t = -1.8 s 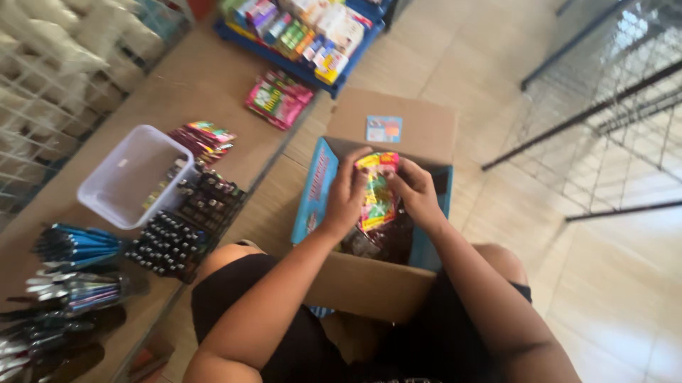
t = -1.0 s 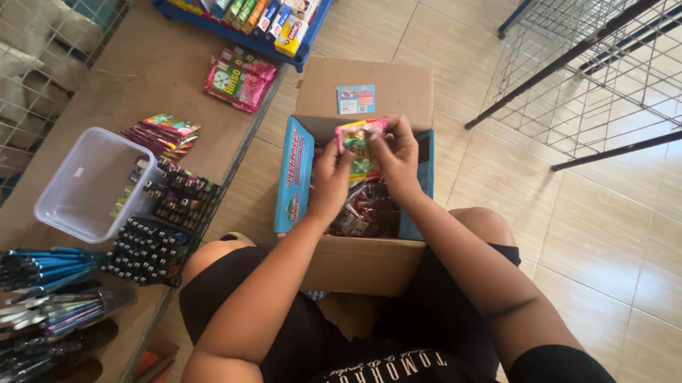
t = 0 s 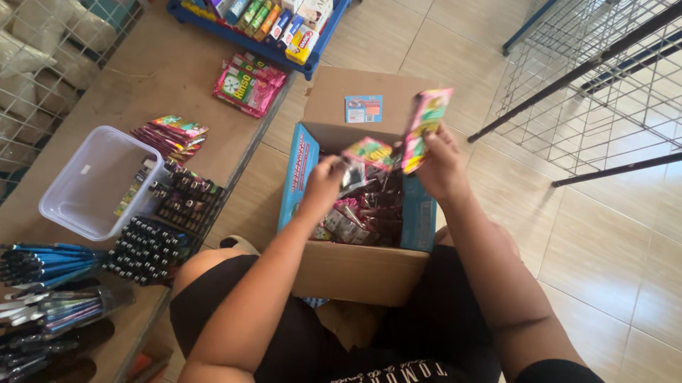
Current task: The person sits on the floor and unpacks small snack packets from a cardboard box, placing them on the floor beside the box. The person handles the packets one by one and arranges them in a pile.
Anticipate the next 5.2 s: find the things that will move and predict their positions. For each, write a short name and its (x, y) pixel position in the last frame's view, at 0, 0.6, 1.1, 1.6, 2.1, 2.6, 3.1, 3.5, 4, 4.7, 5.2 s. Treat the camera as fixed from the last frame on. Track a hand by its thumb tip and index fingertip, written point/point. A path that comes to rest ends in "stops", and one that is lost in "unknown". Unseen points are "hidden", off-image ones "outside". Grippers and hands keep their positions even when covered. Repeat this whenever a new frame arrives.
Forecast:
strip of pink, yellow and green sachets: (423, 130) (351, 155) (397, 136) (399, 138) (357, 163) (354, 159) (381, 147) (424, 123) (428, 129) (351, 166) (375, 150)
left hand: (348, 161)/(350, 162) (342, 158)/(341, 144) (380, 194)/(368, 166) (340, 155)/(350, 160) (327, 154)/(334, 141) (317, 142)/(342, 131) (373, 173)/(360, 138) (370, 183)/(365, 174) (349, 160)/(358, 161) (309, 140)/(350, 130) (331, 145)/(337, 145)
right hand: (429, 137)/(420, 118) (361, 166)/(366, 137) (405, 142)/(400, 124) (409, 142)/(399, 121) (363, 164)/(366, 134) (360, 167)/(364, 135) (384, 155)/(387, 128) (438, 128)/(424, 107) (444, 127)/(427, 116) (353, 163)/(356, 141) (381, 142)/(380, 132)

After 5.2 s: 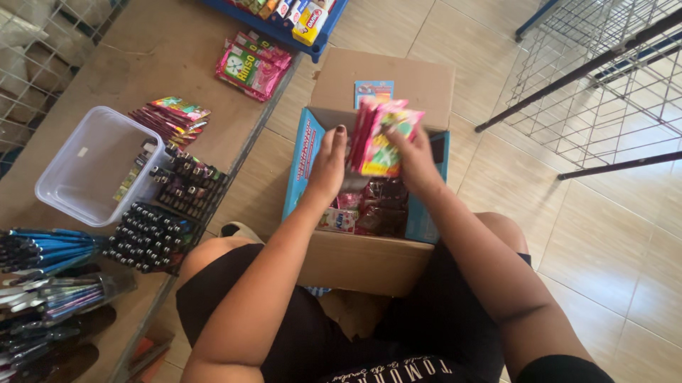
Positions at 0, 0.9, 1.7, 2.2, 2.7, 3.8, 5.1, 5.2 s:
strip of pink, yellow and green sachets: (383, 138) (360, 154) (359, 154) (374, 161) (369, 162) (355, 163) (343, 162) (344, 162)
left hand: (338, 132)/(343, 132) (340, 138)/(348, 121) (347, 141)/(334, 122) (389, 162)/(340, 130) (369, 161)/(368, 147) (343, 146)/(359, 141) (344, 151)/(342, 145) (344, 152)/(342, 145)
right hand: (390, 130)/(388, 119) (358, 167)/(375, 129) (358, 165)/(378, 137) (376, 147)/(382, 132) (401, 136)/(383, 131) (370, 163)/(372, 124) (351, 172)/(358, 137) (352, 170)/(357, 137)

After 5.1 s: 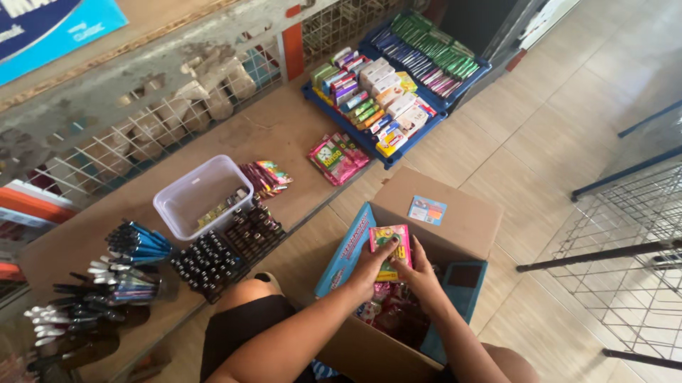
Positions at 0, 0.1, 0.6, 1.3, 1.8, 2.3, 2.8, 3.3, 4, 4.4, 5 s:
strip of pink, yellow and green sachets: (390, 250) (391, 250) (387, 250) (385, 219) (297, 147) (286, 148) (291, 155) stops
left hand: (394, 241)/(393, 235) (394, 242)/(393, 235) (392, 241)/(382, 232) (377, 225)/(354, 219) (327, 215)/(313, 210) (307, 217)/(295, 216) (311, 214)/(296, 213) (339, 226)/(327, 217) (363, 234)/(355, 220) (367, 246)/(361, 234) (370, 248)/(367, 237)
right hand: (394, 261)/(408, 234) (395, 260)/(407, 233) (389, 258)/(400, 234) (395, 222)/(387, 218) (292, 160)/(309, 134) (281, 167)/(302, 137) (302, 167)/(313, 137) (396, 238)/(393, 228) (400, 294)/(402, 284) (388, 320)/(400, 294) (386, 324)/(392, 313)

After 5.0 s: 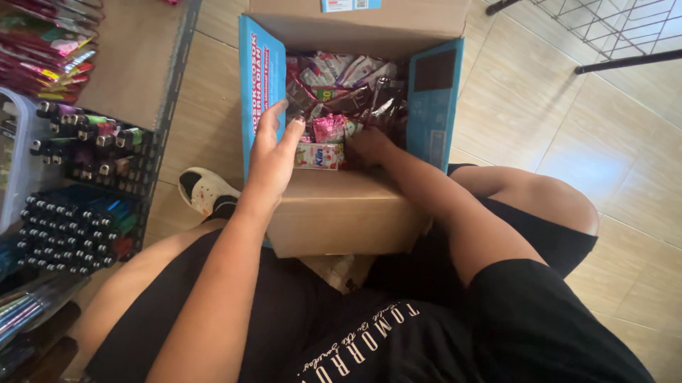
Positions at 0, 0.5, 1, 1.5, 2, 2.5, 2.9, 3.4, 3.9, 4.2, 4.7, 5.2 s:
pink Rinso sachet bundle: hidden hidden (353, 116) (346, 134) (312, 129) (317, 135) (324, 117) (301, 130) (302, 122) (257, 75) (177, 21) (162, 13)
maroon and yellow Rinso sachets: hidden hidden (393, 110) (365, 89) (339, 75) (329, 147) stops
left hand: (300, 120)/(287, 99) (310, 122)/(304, 105) (366, 134)/(334, 85) (339, 117)/(357, 108) (298, 111)/(333, 98) (285, 103)/(331, 95) (326, 121)/(298, 93) (288, 113)/(301, 94) (273, 111)/(298, 87) (240, 94)/(208, 85) (228, 102)/(184, 85) (236, 107)/(197, 92)
right hand: (354, 169)/(356, 152) (355, 128)/(340, 115) (390, 115)/(376, 96) (422, 84)/(387, 79) (397, 134)/(376, 109) (399, 117)/(392, 68) (347, 143)/(340, 104) (334, 147)/(332, 95) (327, 145)/(304, 124) (280, 95)/(266, 70) (189, 37)/(190, 5) (181, 17)/outside

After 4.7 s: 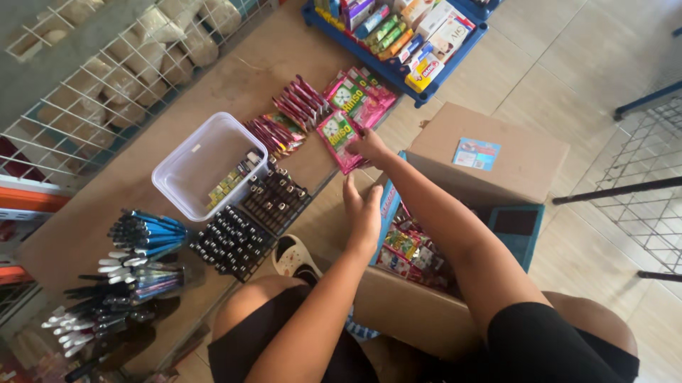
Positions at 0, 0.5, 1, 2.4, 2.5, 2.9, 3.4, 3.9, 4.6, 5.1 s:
pink Rinso sachet bundle: (344, 140) (336, 134) (331, 128) (332, 133) stops
pink Rinso sachet pair: hidden hidden hidden hidden hidden (437, 232) (449, 242) (470, 234) (475, 237) (487, 235)
left hand: (378, 188)/(352, 172) (381, 192)/(356, 178) (381, 191)/(357, 178) (389, 206)/(371, 190) (389, 207)/(375, 192) (388, 208)/(376, 194) (417, 218)/(411, 213) (424, 199)/(423, 199) (445, 206)/(447, 205) (453, 211)/(460, 211)
right hand: (350, 150)/(356, 135) (347, 139)/(355, 121) (341, 133)/(346, 121) (414, 239)/(421, 226) (420, 237)/(422, 229) (421, 235)/(431, 233) (469, 255)/(457, 247) (522, 245)/(513, 234) (500, 262)/(504, 251) (510, 227)/(508, 231)

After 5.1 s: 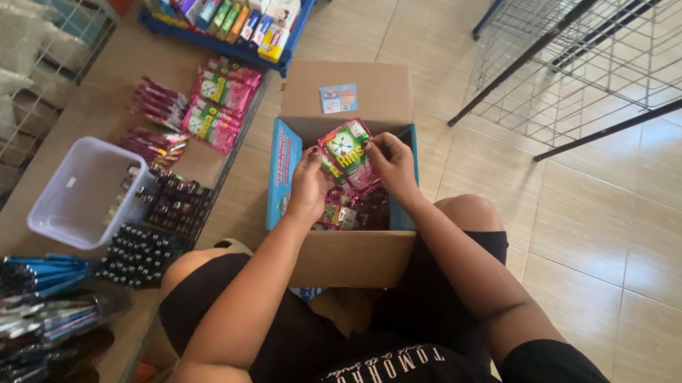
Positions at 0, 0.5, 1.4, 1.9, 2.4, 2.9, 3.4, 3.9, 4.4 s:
pink Rinso sachet pair: (351, 157) (325, 163) (213, 143) (202, 140) stops
pink and green Rinso sachets: hidden hidden hidden hidden hidden hidden (337, 197) (339, 185) (355, 167)
left hand: (316, 148)/(325, 146) (302, 150)/(307, 145) (226, 158)/(228, 161) (218, 160)/(221, 168) (261, 162)/(249, 158) (289, 166)/(277, 159) (286, 166)/(276, 159) (318, 149)/(316, 143) (333, 172)/(334, 181)
right hand: (366, 143)/(368, 148) (338, 172)/(337, 157) (223, 148)/(227, 136) (212, 141)/(210, 130) (287, 146)/(285, 138) (335, 197)/(335, 190) (331, 205)/(334, 200) (350, 176)/(350, 173) (371, 150)/(365, 146)

